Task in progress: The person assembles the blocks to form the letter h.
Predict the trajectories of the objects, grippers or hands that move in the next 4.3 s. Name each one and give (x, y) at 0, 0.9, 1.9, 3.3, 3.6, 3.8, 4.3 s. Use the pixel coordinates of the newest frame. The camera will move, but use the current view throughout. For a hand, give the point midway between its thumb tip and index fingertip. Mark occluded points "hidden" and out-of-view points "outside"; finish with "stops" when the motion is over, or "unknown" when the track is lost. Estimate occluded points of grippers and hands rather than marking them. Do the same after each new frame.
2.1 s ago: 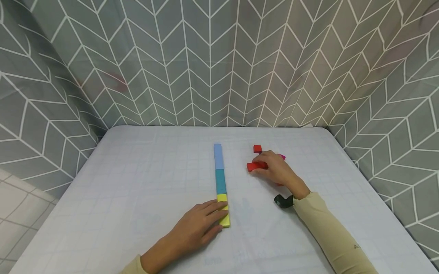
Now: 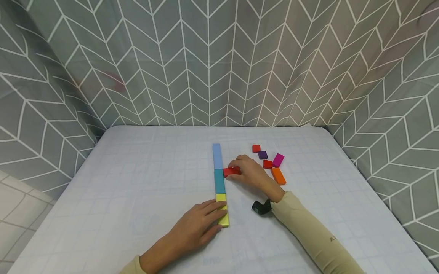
right hand: (226, 175) (227, 175) (243, 168) (266, 166) stops

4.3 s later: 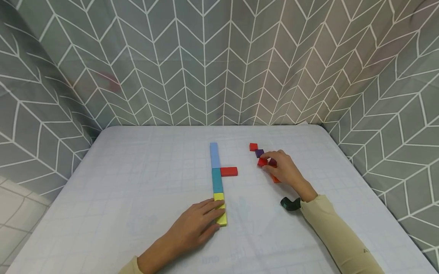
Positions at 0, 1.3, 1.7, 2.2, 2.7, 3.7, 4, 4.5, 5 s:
small red square block: (262, 162) (244, 168) (242, 170) stops
right hand: (262, 164) (244, 170) (241, 172) (240, 172) (240, 172) (246, 156) (249, 150) (251, 149) (253, 150)

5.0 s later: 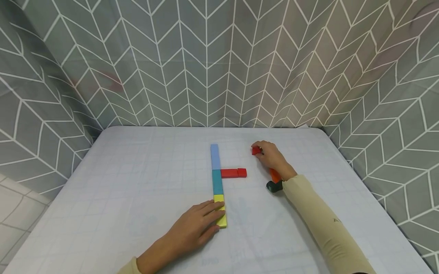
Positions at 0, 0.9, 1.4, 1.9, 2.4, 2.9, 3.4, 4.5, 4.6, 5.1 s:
small red square block: (256, 151) (255, 152) (255, 161) (253, 166) (254, 171) stops
right hand: (253, 152) (254, 154) (254, 162) (252, 168) (252, 173) (250, 173) (249, 173) (253, 171) (254, 168) (264, 162)

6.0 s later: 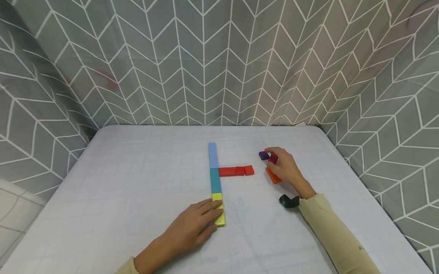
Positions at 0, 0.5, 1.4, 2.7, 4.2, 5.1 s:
small purple square block: (263, 155) (263, 155) (263, 156) (264, 159) (257, 168) (257, 168)
right hand: (266, 158) (271, 157) (262, 157) (263, 160) (258, 168) (262, 167)

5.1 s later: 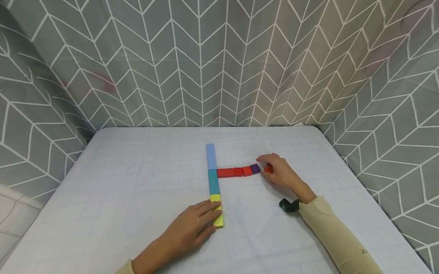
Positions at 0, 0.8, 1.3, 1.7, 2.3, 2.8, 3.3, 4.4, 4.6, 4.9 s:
orange rectangular block: (270, 170) (278, 172) (281, 172) (279, 178) (271, 179) (264, 182) (262, 182) stops
right hand: (260, 168) (273, 172) (277, 173) (276, 179) (269, 183) (262, 185) stops

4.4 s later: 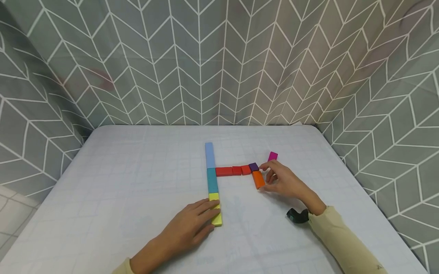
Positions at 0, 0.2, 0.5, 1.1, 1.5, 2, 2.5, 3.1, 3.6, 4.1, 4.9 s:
magenta rectangular block: (272, 157) (272, 157) (272, 157) (272, 157) (272, 157) (272, 157) (272, 157) (273, 159) (273, 161) (275, 165) (273, 176)
right hand: (260, 181) (259, 182) (259, 182) (263, 175) (264, 172) (267, 167) (273, 164) (273, 162) (273, 165) (275, 169) (273, 178)

